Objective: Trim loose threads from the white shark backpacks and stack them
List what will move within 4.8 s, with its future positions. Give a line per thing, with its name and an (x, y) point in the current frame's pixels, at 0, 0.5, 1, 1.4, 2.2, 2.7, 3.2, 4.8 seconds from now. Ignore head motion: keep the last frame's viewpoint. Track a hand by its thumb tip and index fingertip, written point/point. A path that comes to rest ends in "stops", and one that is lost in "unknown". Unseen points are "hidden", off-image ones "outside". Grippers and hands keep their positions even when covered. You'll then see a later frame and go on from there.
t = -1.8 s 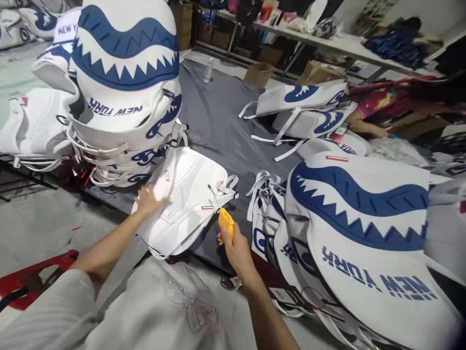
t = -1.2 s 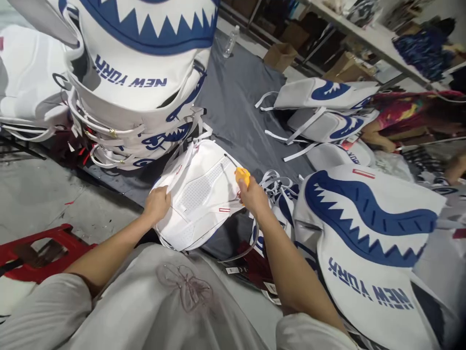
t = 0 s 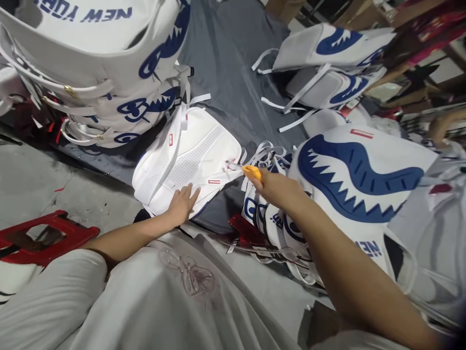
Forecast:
white shark backpack: (188, 160) (195, 163) (199, 166) (198, 164) (199, 160) (198, 161) (198, 161) (220, 173)
orange-handled thread burner tool: (252, 173) (267, 192) (234, 236) (194, 224) (202, 220) (202, 239) (193, 258) (201, 246)
left hand: (192, 209)/(199, 191) (207, 195)/(210, 183) (151, 173)/(154, 174) (164, 167)/(169, 175) (162, 160)/(177, 171) (161, 162)/(176, 173) (162, 160)/(177, 173) (186, 198)/(185, 187)
right hand: (244, 187)/(250, 186) (259, 204)/(263, 201) (232, 241)/(234, 239) (194, 230)/(198, 229) (199, 222)/(204, 223) (197, 242)/(199, 241) (189, 256)/(189, 254) (199, 248)/(201, 241)

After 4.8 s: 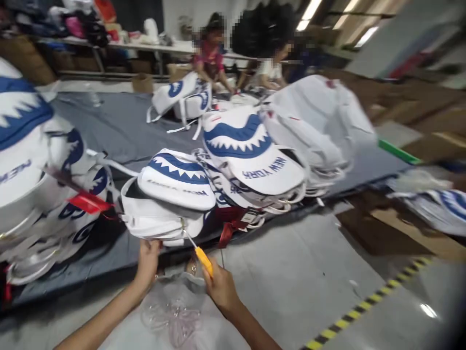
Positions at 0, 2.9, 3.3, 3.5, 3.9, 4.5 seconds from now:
white shark backpack: (169, 197) (138, 199) (144, 188) (150, 184) (154, 184) (161, 184)
orange-handled thread burner tool: (204, 261) (190, 197) (207, 233) (198, 238) (167, 222) (164, 216)
left hand: (158, 235)/(156, 228) (140, 182)/(142, 195) (156, 175)/(152, 186) (158, 173)/(153, 185) (162, 177)/(156, 188) (160, 176)/(153, 187)
right hand: (203, 263)/(201, 257) (195, 205)/(199, 206) (203, 237)/(206, 238) (198, 242)/(200, 242) (164, 225)/(167, 223) (160, 219)/(163, 216)

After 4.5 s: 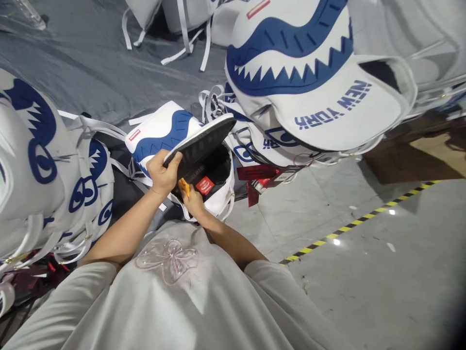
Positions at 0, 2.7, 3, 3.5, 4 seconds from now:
orange-handled thread burner tool: (185, 188) hidden (220, 161) (209, 158) (225, 165)
left hand: (179, 150)/(171, 165) (208, 205)/(208, 200) (207, 205)/(205, 206) (217, 217)/(213, 213) (207, 206)/(212, 208)

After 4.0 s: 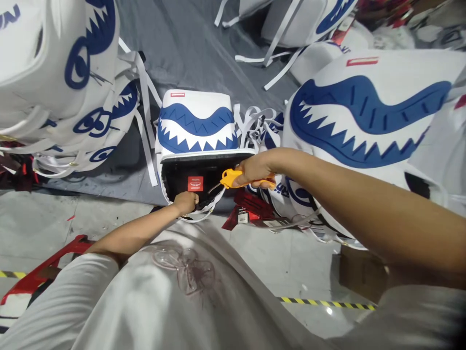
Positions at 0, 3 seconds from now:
right hand: (233, 184)/(239, 186) (210, 201)/(207, 195)

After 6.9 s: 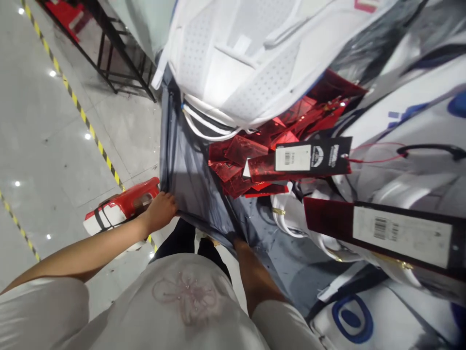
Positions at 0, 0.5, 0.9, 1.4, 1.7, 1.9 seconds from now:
left hand: (175, 209)/(172, 210) (187, 207)/(190, 197) (278, 349)/(250, 328) outside outside outside

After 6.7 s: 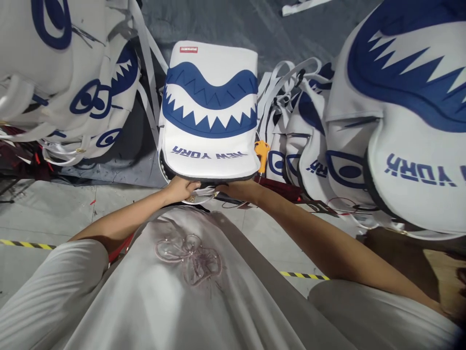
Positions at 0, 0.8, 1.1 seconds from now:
white shark backpack: (210, 117) (209, 126) (204, 131)
small dark thread snips: hidden (213, 198) (203, 216)
left hand: (198, 184)/(193, 190) (152, 214)/(150, 208) (135, 197)/(127, 185)
right hand: (215, 187)/(214, 186) (206, 191)/(210, 202) (197, 221)/(204, 221)

